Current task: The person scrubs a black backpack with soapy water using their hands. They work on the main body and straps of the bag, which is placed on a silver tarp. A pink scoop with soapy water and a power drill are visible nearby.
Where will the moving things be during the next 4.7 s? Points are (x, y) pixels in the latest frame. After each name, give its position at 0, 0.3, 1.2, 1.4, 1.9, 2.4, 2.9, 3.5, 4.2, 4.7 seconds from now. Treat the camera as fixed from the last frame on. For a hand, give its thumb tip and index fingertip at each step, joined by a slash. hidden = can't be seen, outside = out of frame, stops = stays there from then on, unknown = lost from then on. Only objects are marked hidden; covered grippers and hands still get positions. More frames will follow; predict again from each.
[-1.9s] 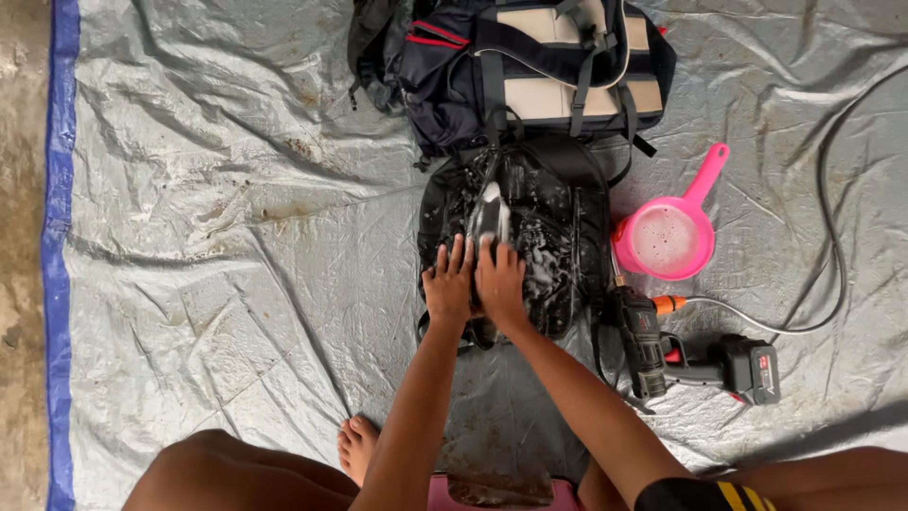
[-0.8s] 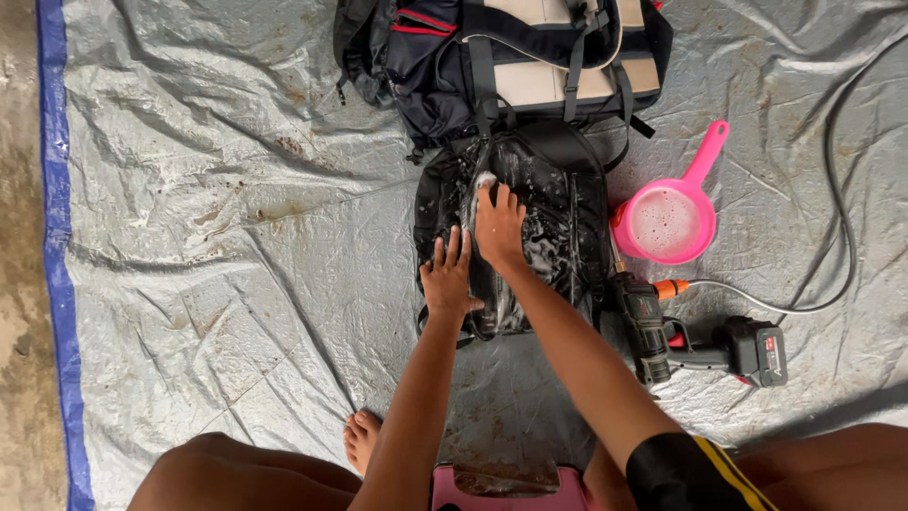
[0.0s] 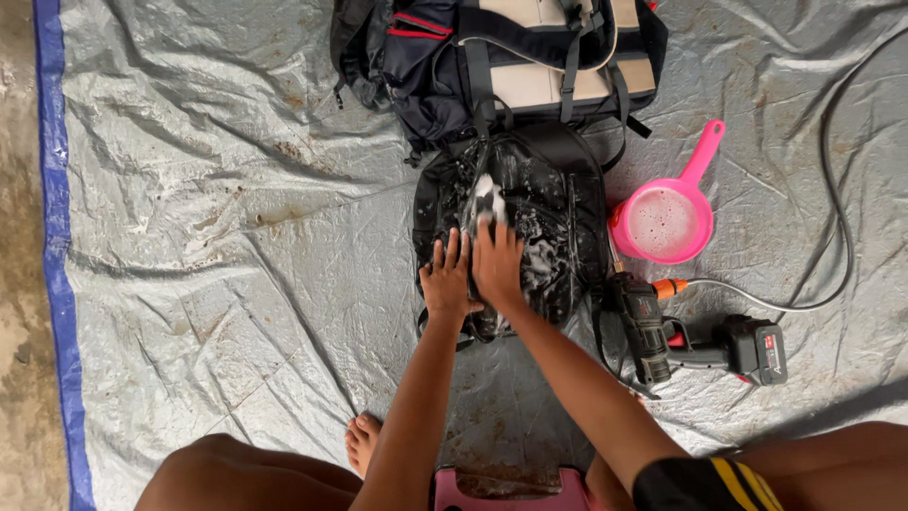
small black scrub brush: (491, 231) (487, 258) (490, 218) (485, 283) (487, 255) (494, 213) (490, 198) (497, 226) (490, 213) (491, 301)
right hand: (476, 238)/(480, 223) (479, 266)/(473, 247) (478, 225)/(483, 200) (475, 297)/(471, 266) (477, 261)/(475, 239) (484, 222)/(486, 198) (487, 208)/(479, 190) (493, 243)/(484, 214) (481, 228)/(480, 202) (475, 310)/(478, 286)

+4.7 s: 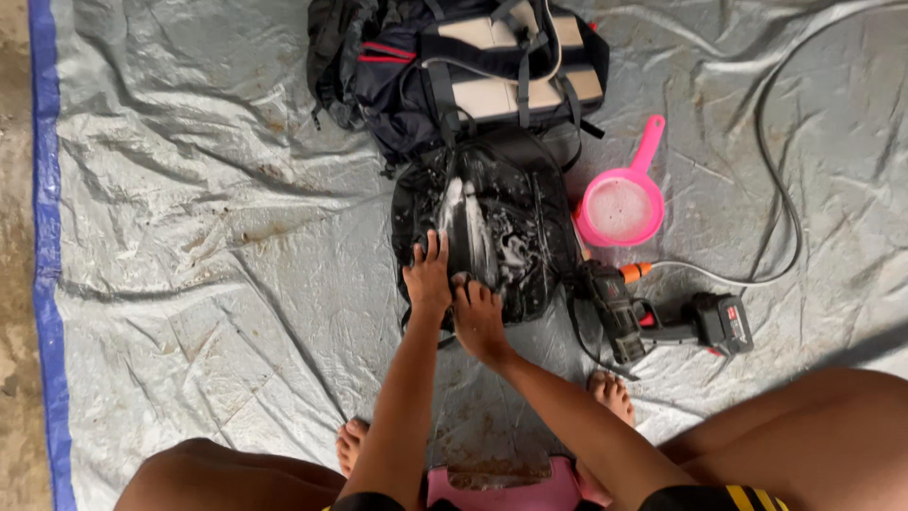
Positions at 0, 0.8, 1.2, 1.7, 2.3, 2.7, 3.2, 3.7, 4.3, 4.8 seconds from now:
small black scrub brush: (468, 292) (469, 256) (473, 281) (484, 249) (469, 232) (461, 229) (453, 246) (462, 278) stops
left hand: (447, 295)/(443, 234) (442, 261)/(449, 229) (454, 254)/(448, 219) (460, 300)/(450, 252) (455, 301)/(447, 241) (456, 300)/(443, 237) (451, 301)/(438, 240) (445, 292)/(438, 235) stops
right hand: (455, 302)/(455, 278) (458, 263)/(460, 241) (461, 292)/(464, 264) (471, 255)/(476, 235) (456, 243)/(459, 214) (451, 239)/(451, 215) (451, 258)/(444, 237) (455, 291)/(450, 269) (453, 289)/(449, 269) (453, 284)/(452, 261)

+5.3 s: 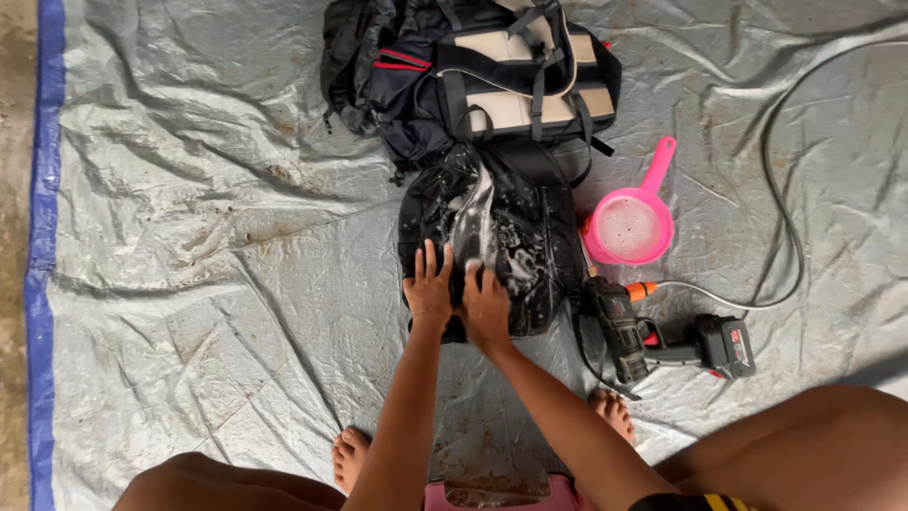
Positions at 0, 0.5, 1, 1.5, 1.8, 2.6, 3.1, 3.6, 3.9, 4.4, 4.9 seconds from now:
small black scrub brush: (480, 280) (483, 240) (483, 219) (479, 235) (474, 281) (481, 245) (473, 280) (472, 285) (469, 208) (465, 237) (461, 276)
left hand: (448, 306)/(447, 247) (461, 313)/(450, 246) (465, 316)/(454, 244) (467, 316)/(454, 245) (456, 314)/(454, 246) (462, 316)/(454, 245) (464, 315)/(454, 245) (464, 313)/(453, 246) (469, 317)/(453, 245) (461, 316)/(450, 245) (457, 314)/(452, 250)
right hand: (464, 284)/(470, 263) (469, 246)/(478, 226) (470, 222)/(476, 208) (467, 242)/(470, 222) (465, 288)/(466, 270) (469, 249)/(473, 234) (466, 288)/(460, 272) (465, 294)/(456, 278) (461, 213)/(457, 202) (452, 238)/(455, 230) (449, 282)/(452, 270)

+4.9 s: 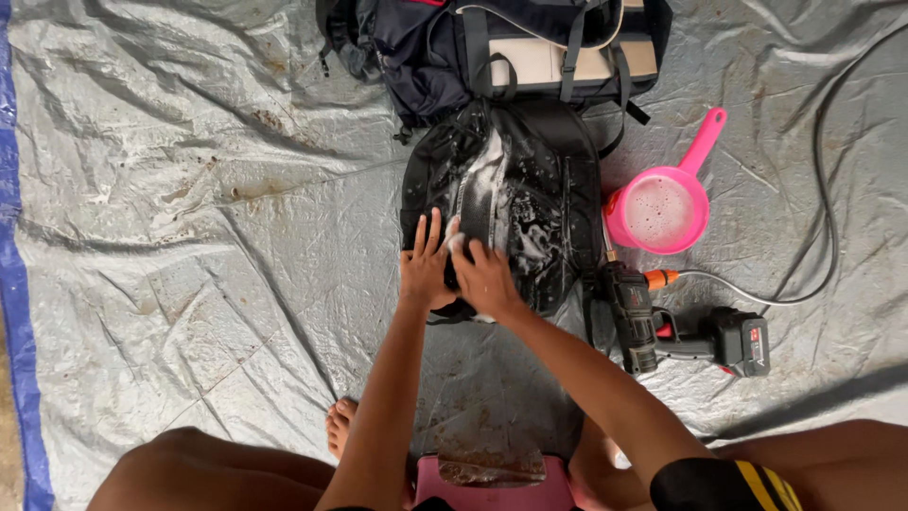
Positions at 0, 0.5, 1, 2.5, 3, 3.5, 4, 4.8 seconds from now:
small black scrub brush: (467, 253) (469, 268) (474, 267) (535, 216) (538, 250) (537, 253) (526, 276) (554, 197)
left hand: (459, 290)/(458, 221) (456, 291)/(460, 221) (457, 291)/(461, 219) (475, 293)/(443, 212) (478, 293)/(442, 212) (474, 292)/(441, 211) (475, 294)/(441, 212) (464, 253)/(451, 217)
right hand: (453, 258)/(457, 245) (455, 275)/(459, 264) (457, 277)/(461, 255) (526, 220)/(527, 208) (524, 251)/(529, 239) (525, 254)/(527, 244) (513, 277)/(518, 262) (541, 196)/(551, 186)

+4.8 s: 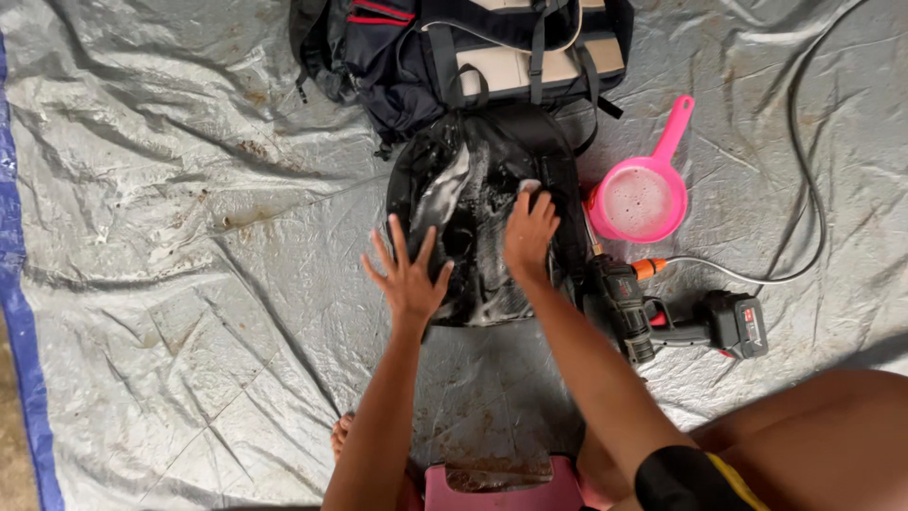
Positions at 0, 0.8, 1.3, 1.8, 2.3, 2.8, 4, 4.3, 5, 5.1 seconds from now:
small black scrub brush: (532, 200) (432, 224) (440, 209) (438, 249) (446, 279) (430, 297) (436, 321) (493, 209) (478, 249) (454, 296)
left hand: (449, 263)/(433, 229) (412, 297)/(405, 209) (394, 289)/(406, 211) (395, 286)/(405, 209) (394, 285)/(405, 209) (391, 286)/(405, 208) (393, 280)/(407, 205) (393, 279)/(408, 204) (397, 258)/(407, 205) (402, 263)/(410, 207)
right hand: (519, 200)/(528, 189) (427, 232)/(421, 224) (432, 217)/(426, 210) (422, 258)/(429, 254) (432, 289)/(444, 274) (433, 308)/(424, 300) (444, 332)/(426, 331) (484, 220)/(476, 187) (487, 250)/(479, 227) (457, 306)/(440, 291)

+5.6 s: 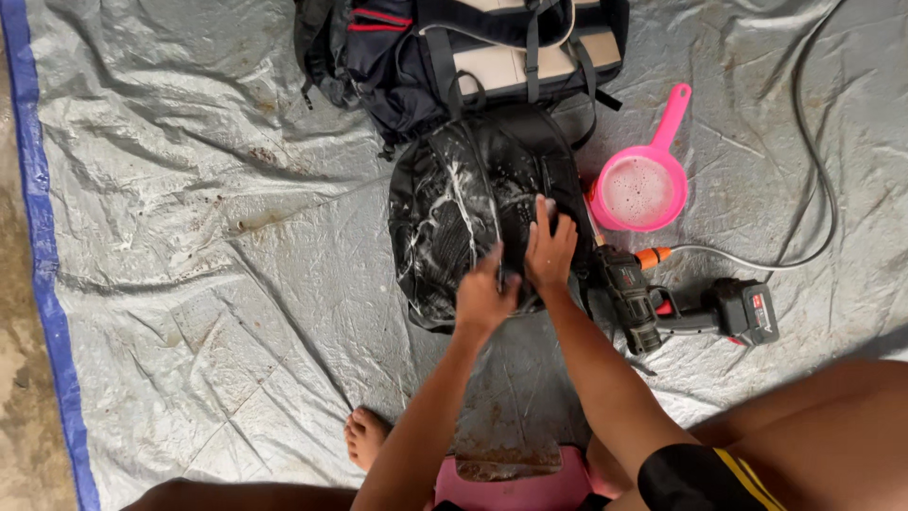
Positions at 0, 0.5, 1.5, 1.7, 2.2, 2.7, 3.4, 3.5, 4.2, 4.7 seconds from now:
small black scrub brush: (550, 219) (511, 227) (416, 149) (396, 211) (402, 202) (425, 161) (428, 197) (438, 246) (497, 205) (528, 216)
left hand: (516, 281)/(502, 242) (495, 296)/(455, 241) (492, 299)/(451, 254) (493, 305)/(452, 259) (492, 302)/(453, 258) (490, 309)/(451, 254) (491, 306)/(456, 257) (493, 308)/(460, 269) (492, 302)/(467, 259) (489, 164)/(471, 160)
right hand: (535, 223)/(539, 194) (496, 235)/(494, 212) (419, 165)/(394, 147) (394, 227)/(375, 219) (411, 212)/(374, 196) (431, 174)/(402, 154) (431, 213)/(406, 200) (440, 240)/(410, 230) (493, 211)/(480, 192) (515, 225)/(517, 197)

